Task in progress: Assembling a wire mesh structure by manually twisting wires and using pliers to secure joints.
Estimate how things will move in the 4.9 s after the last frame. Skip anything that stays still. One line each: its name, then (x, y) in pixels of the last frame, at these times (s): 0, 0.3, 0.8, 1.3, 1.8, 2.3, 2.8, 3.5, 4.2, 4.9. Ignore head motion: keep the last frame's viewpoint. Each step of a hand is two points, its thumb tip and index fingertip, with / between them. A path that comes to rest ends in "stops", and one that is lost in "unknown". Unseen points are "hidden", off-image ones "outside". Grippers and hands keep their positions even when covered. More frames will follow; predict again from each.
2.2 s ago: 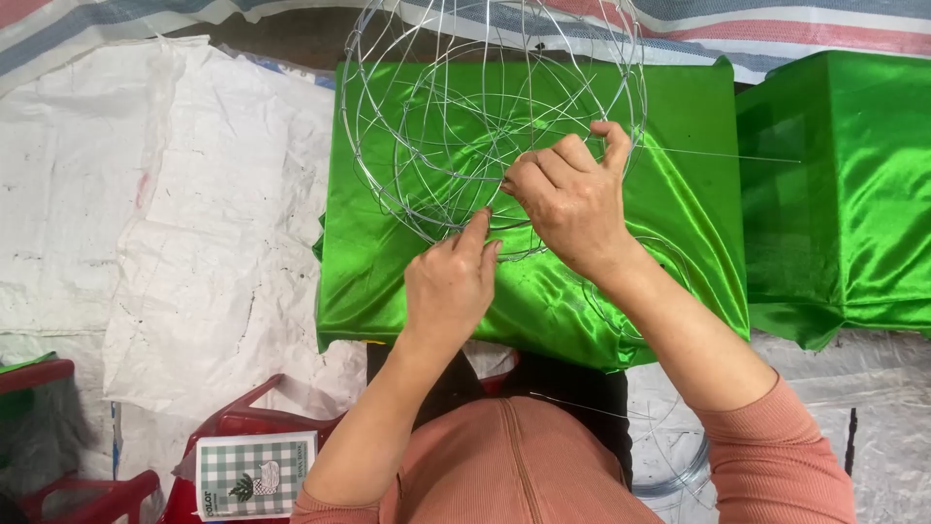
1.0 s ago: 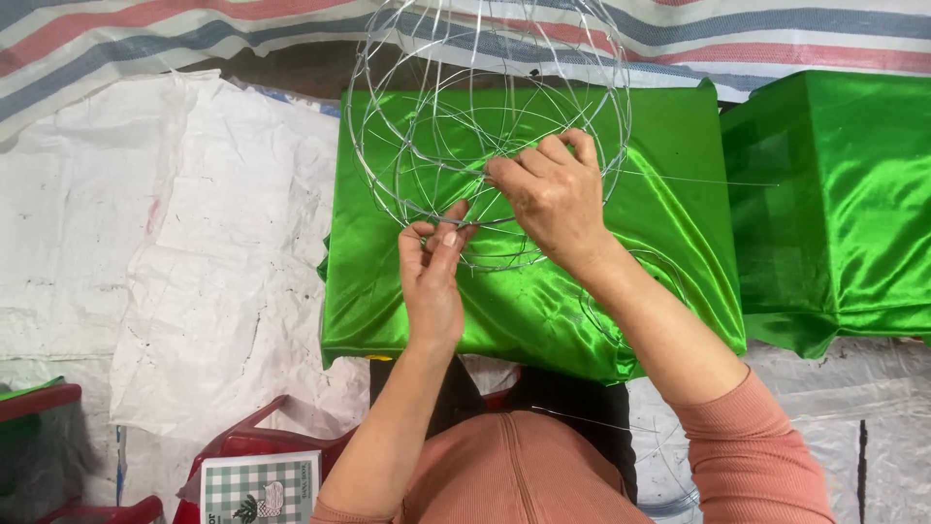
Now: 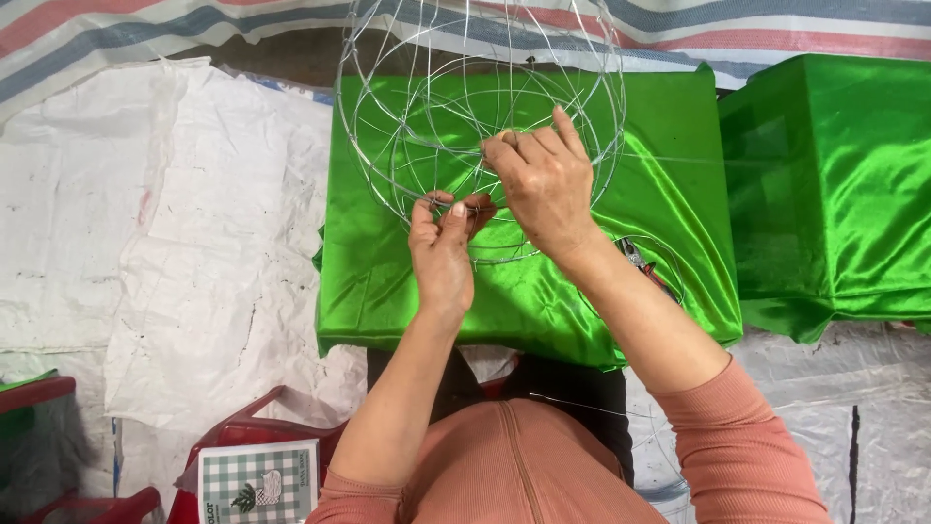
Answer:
left hand: (462, 205)/(454, 193) (453, 204)/(434, 183) (438, 229)/(401, 193) (437, 254)/(389, 220) (426, 289)/(399, 266) (434, 300)/(428, 282) (436, 294)/(428, 272) (443, 302)/(444, 280) (450, 303)/(453, 322) (397, 221)/(393, 200)
right hand: (484, 146)/(490, 146) (502, 161)/(500, 140) (593, 176)/(579, 165) (574, 208)/(563, 195) (526, 286)/(520, 274) (532, 284)/(523, 275) (518, 273)/(511, 262) (519, 278)/(514, 267) stops

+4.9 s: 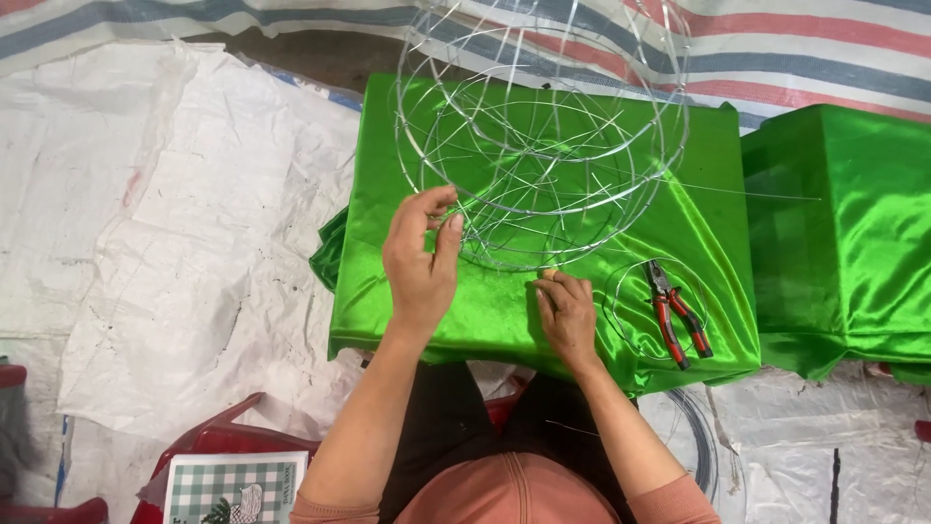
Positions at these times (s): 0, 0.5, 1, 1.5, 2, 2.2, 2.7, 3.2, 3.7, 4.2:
left hand: (455, 214)/(452, 192) (475, 194)/(472, 173) (449, 191)/(453, 173) (458, 219)/(455, 195) (453, 248)/(445, 229) (438, 272)/(433, 254) (465, 280)/(469, 260) (492, 271)/(488, 233) (504, 265)/(501, 236) (516, 268)/(507, 232)
right hand: (539, 291)/(536, 284) (538, 290)/(535, 285) (660, 330)/(661, 318) (659, 324)/(675, 319) (665, 316)/(682, 309) (651, 321)/(662, 307) (539, 303)/(536, 294) (527, 251)/(520, 250) (522, 257)/(516, 253) (551, 261)/(555, 248)

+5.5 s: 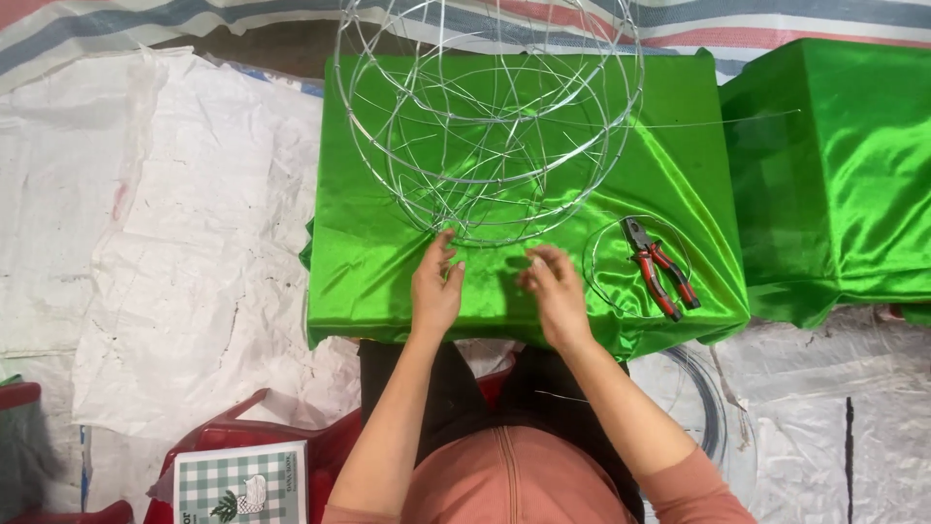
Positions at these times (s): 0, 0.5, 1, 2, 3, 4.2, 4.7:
left hand: (459, 265)/(450, 228) (475, 253)/(475, 221) (478, 265)/(479, 230) (493, 258)/(483, 216) (501, 250)/(502, 226) (498, 230)/(502, 246) (493, 230)/(498, 223)
right hand: (537, 263)/(535, 250) (528, 227)/(526, 230) (523, 236)/(522, 236) (481, 236)/(501, 236) (491, 223)/(510, 246) (517, 206)/(517, 223) (521, 227)/(523, 218)

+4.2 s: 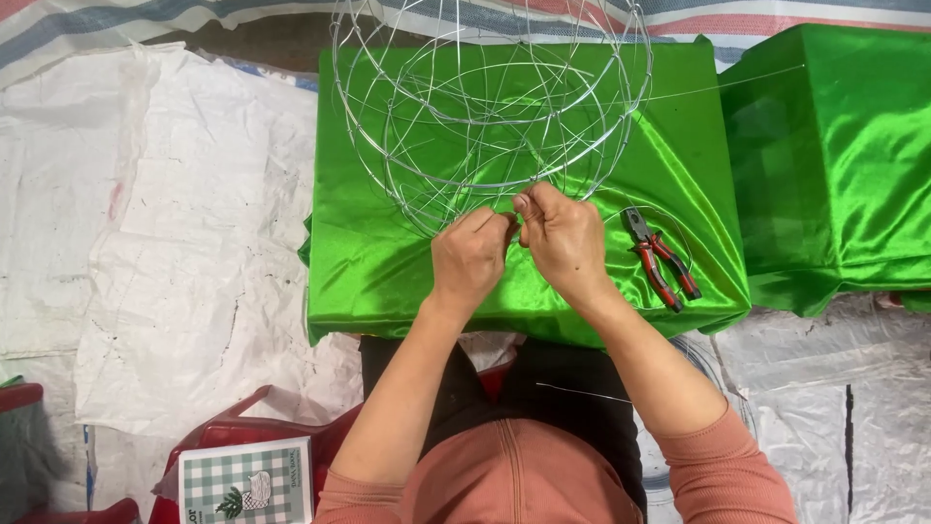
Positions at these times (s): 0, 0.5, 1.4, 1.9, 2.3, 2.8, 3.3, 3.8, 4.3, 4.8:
round silver wire cage frame: (490, 93) (492, 84) (504, 43) (501, 46) (505, 44) (505, 45) (498, 40) (483, 37) (502, 34) (527, 44)
left hand: (498, 222)/(503, 238) (494, 222)/(498, 215) (484, 193)/(480, 179) (601, 293)/(591, 311) unknown
right hand: (518, 198)/(518, 215) (522, 219)/(524, 210) (577, 188)/(570, 176) (603, 184)/(594, 173) (606, 184)/(595, 176) (610, 183)/(599, 174) (603, 159)/(592, 151) (559, 179)/(547, 170) (598, 197)/(591, 190) (648, 272)/(666, 267)

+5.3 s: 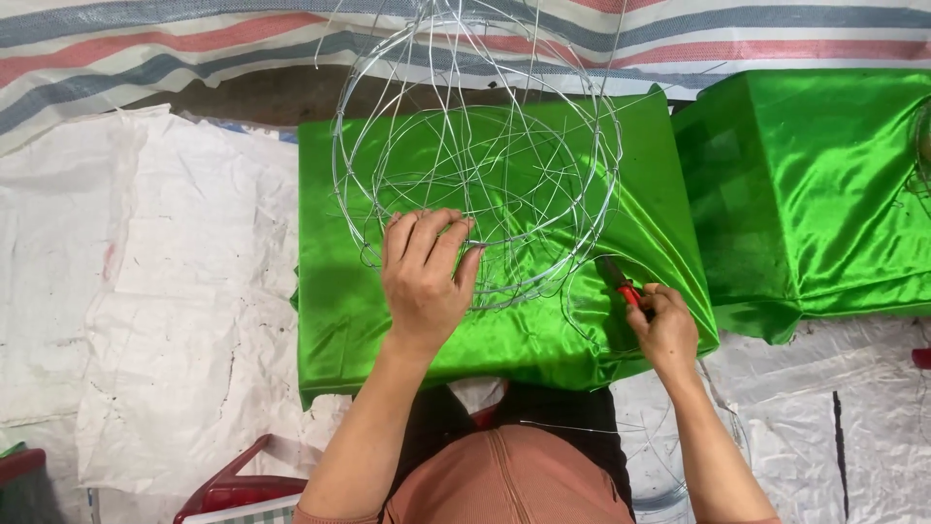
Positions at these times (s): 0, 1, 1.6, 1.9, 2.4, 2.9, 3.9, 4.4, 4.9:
round silver wire cage frame: (476, 156) (463, 155) (459, 160) (459, 161) (472, 169) (472, 171) (482, 171) (473, 173) (472, 180)
red and black pliers: (627, 290) (622, 326) (620, 346) (587, 340) (600, 277) (578, 260) (547, 323) (573, 331) (579, 263)
left hand: (483, 240)/(468, 222) (457, 229)/(448, 210) (453, 239)/(444, 220) (463, 214)/(454, 203) (498, 232)/(490, 215) (499, 237)/(489, 212) (507, 255)/(495, 219) (482, 323)/(465, 293) (492, 257)/(466, 217)
right hand: (627, 310)/(638, 306) (616, 350)/(623, 340) (618, 419)/(617, 404) (602, 424)/(605, 406) (629, 292)/(623, 275) (631, 274)/(619, 277) (549, 398)/(526, 341) (595, 389)/(562, 331) (631, 287)/(606, 252)

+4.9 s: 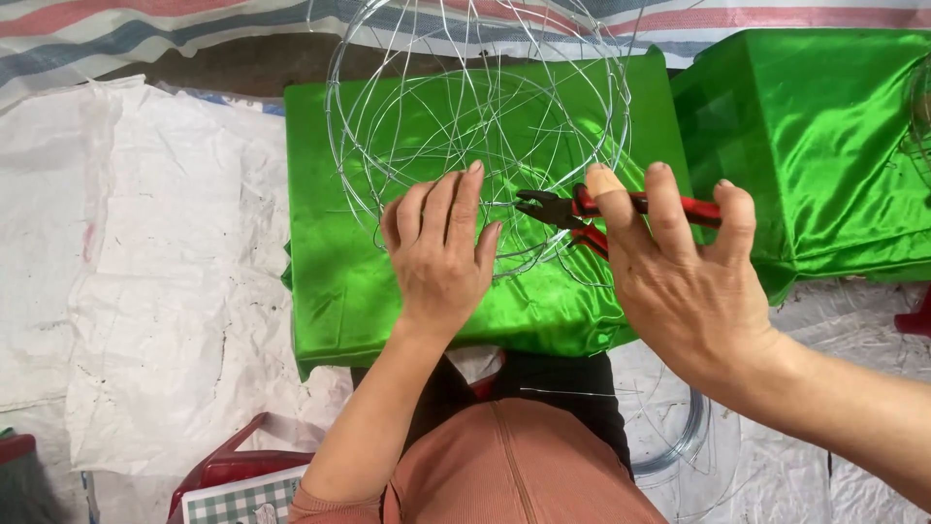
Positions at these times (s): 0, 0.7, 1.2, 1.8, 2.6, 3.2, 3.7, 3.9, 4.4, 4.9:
round silver wire cage frame: (479, 128) (478, 128) (480, 124) (483, 128) (486, 127) (486, 127) (482, 130) (483, 128) (490, 134) (497, 133)
red and black pliers: (589, 214) (569, 212) (569, 203) (627, 264) (555, 312) (539, 291) (534, 267) (540, 259) (550, 288) (623, 189)
left hand: (498, 213)/(473, 168) (513, 205)/(475, 161) (513, 196)/(489, 178) (517, 214)/(490, 184) (485, 267)/(476, 246) (502, 297)/(493, 260) (442, 248)/(428, 219) (437, 207)/(421, 166) (475, 185)/(469, 181) (507, 155)/(500, 153)
right hand: (644, 237)/(618, 201) (606, 208)/(630, 239) (579, 175)/(603, 161) (753, 233)/(663, 198) (558, 384)/(556, 365) (532, 367)/(501, 333) (521, 331)/(501, 311) (527, 329)/(504, 302) (547, 356)/(529, 321) (673, 193)/(673, 182)

